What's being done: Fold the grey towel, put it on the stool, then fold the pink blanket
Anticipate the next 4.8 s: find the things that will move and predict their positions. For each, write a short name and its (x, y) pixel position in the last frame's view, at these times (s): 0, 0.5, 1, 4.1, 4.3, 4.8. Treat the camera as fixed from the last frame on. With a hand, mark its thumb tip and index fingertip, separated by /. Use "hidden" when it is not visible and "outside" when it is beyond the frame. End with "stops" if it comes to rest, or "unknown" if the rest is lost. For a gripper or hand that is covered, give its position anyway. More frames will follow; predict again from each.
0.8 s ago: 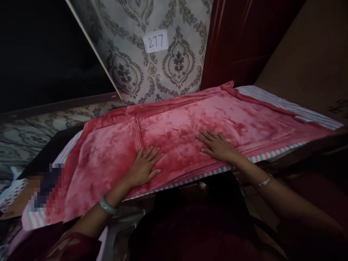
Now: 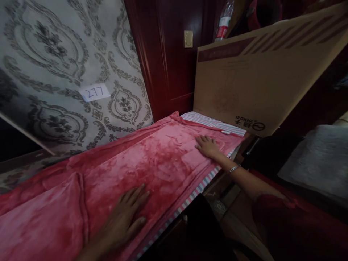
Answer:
left hand: (142, 214)/(149, 191) (144, 173)/(141, 160) (142, 175)/(141, 162) (95, 192)/(87, 184) (89, 190)/(82, 182) unknown
right hand: (195, 146)/(194, 139) (183, 142)/(183, 137) (167, 133)/(166, 129) unknown

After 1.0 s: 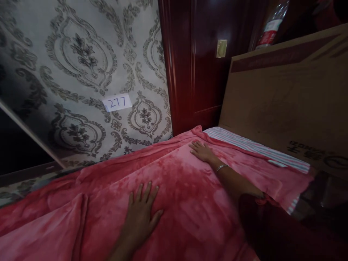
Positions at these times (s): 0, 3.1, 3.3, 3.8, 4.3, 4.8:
pink fleece blanket: (144, 210) (144, 210) (144, 210) (139, 218) (139, 215) (140, 211)
left hand: (158, 208)/(158, 188) (99, 223)/(93, 207) (94, 218)/(89, 204) unknown

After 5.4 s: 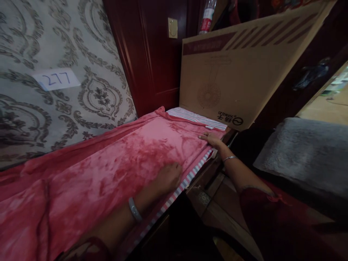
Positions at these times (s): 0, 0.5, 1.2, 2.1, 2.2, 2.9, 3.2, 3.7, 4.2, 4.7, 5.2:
pink fleece blanket: (106, 181) (105, 183) (111, 183) (114, 187) (115, 187) (118, 187) (117, 188) (120, 188) (124, 188) (128, 190) (130, 193)
left hand: (178, 174)/(179, 175) (157, 160)/(155, 148) (123, 152)/(118, 147) (124, 156)/(119, 150) (124, 156)/(118, 150) (126, 157)/(123, 148) (126, 158)/(124, 149) (128, 158)/(123, 150) (129, 159)/(122, 149) (127, 157)/(120, 151) (109, 161)/(97, 160)
right hand: (196, 137)/(198, 138) (196, 137)/(198, 139) (181, 134)/(186, 134) unknown

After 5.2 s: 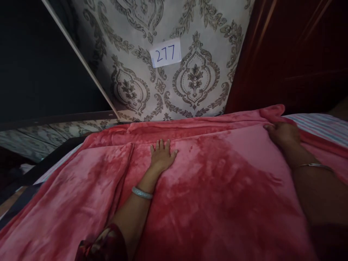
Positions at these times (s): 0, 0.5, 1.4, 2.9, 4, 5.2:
pink fleece blanket: (182, 192) (184, 193) (189, 193) (168, 190) (168, 170) (167, 171)
left hand: (176, 150)/(167, 141) (181, 151)/(172, 140) (184, 152)/(175, 141) (182, 147)/(176, 137) (236, 219)/(247, 196) (244, 230)/(253, 203)
right hand: (264, 125)/(268, 124) (263, 126)/(266, 120) (262, 125)/(268, 123) (185, 179)/(182, 161) outside outside

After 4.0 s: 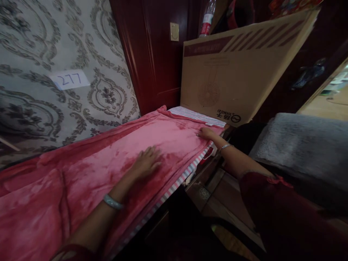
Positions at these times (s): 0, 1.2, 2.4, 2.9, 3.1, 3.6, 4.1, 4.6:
pink fleece blanket: (115, 174) (114, 172) hidden (115, 170) (114, 171) (113, 171) (118, 174) (131, 162)
left hand: (159, 163)/(160, 152) (163, 165)/(162, 152) (159, 162)/(158, 151) (160, 163)/(160, 152) (162, 167)/(164, 155) (162, 166)/(165, 156) (154, 143)/(155, 145) (154, 121)/(151, 124)

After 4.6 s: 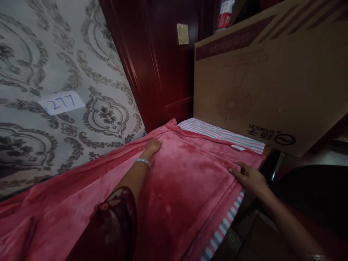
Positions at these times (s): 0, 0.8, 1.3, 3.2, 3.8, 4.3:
pink fleece blanket: (128, 203) (136, 213) (124, 221) hidden (125, 226) (115, 223)
left hand: (161, 141)/(158, 144) (164, 146)/(162, 136) (164, 168)/(161, 158) (159, 196)/(150, 180) (131, 178)/(129, 169) (165, 180)/(160, 165)
right hand: (228, 168)/(230, 166) (231, 170)/(235, 169) (230, 169)/(236, 169) unknown

